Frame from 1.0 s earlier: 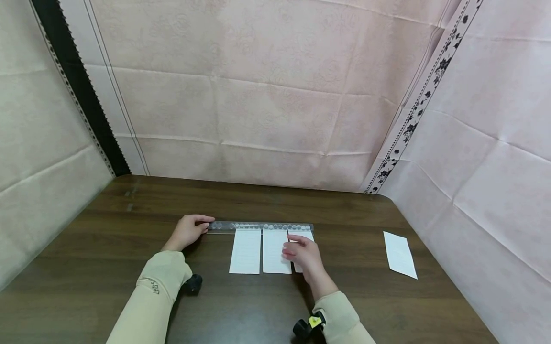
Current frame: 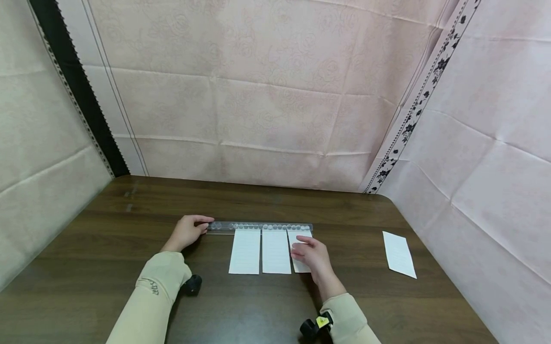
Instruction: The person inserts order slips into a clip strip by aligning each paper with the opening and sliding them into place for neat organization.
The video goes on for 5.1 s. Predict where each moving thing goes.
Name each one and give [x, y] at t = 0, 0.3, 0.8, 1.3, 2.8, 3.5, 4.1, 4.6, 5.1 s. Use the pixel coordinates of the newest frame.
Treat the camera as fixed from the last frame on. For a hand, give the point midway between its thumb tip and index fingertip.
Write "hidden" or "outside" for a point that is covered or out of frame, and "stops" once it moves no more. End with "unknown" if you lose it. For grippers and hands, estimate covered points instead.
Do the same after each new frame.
right hand: [294, 242] [296, 242] [303, 241] [310, 239] [338, 242] [348, 244] [355, 246] [363, 249] [370, 252]

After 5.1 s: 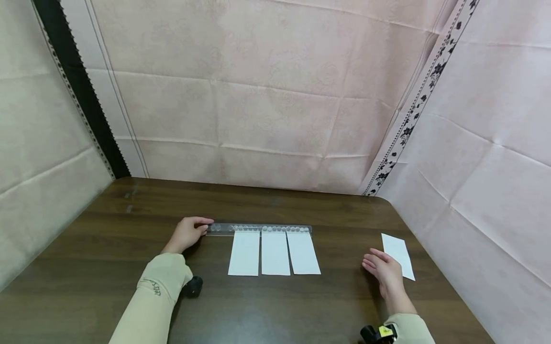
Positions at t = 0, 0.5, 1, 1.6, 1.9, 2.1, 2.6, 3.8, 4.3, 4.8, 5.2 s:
white paper order slip: [398, 256] [398, 256] [398, 256] [398, 256] [398, 257] [398, 257] [398, 256] [390, 254] [395, 259] [391, 257] [385, 253]
right hand: [368, 253] [378, 259] [387, 258] [398, 263] [402, 264] [402, 263] [394, 266] [392, 265] [387, 266] [388, 265] [383, 263]

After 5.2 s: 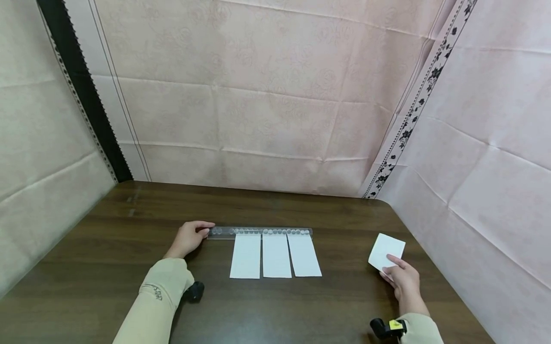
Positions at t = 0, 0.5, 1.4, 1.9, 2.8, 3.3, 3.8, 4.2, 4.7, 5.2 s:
white paper order slip: [386, 254] [381, 251] [367, 246] [360, 244] [349, 242] [343, 241] [339, 239] [335, 237] [329, 237] [325, 237]
right hand: [383, 264] [377, 262] [364, 257] [358, 254] [348, 253] [343, 252] [338, 250] [334, 248] [329, 247] [324, 247]

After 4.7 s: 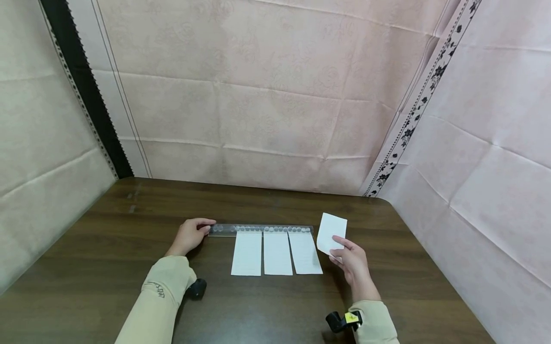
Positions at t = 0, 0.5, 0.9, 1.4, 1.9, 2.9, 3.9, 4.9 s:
white paper order slip: [331, 235] [326, 235] [320, 236] [310, 237] [304, 238] [288, 238] [269, 240] [245, 245]
right hand: [330, 245] [326, 246] [319, 246] [309, 247] [303, 247] [289, 248] [271, 249] [244, 253]

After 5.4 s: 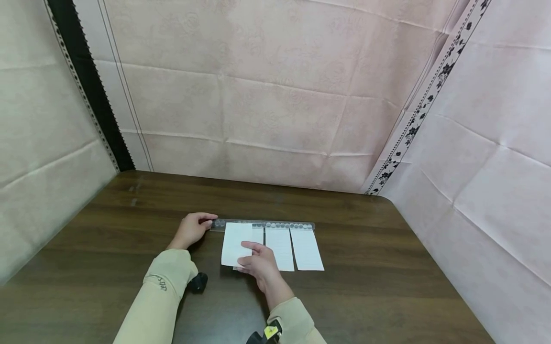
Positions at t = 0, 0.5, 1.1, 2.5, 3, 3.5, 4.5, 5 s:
white paper order slip: [238, 245] [226, 246] [219, 245] [225, 242] [222, 241] stops
right hand: [237, 253] [226, 254] [220, 252] [224, 250] [223, 249] [222, 247] [235, 245] [236, 247]

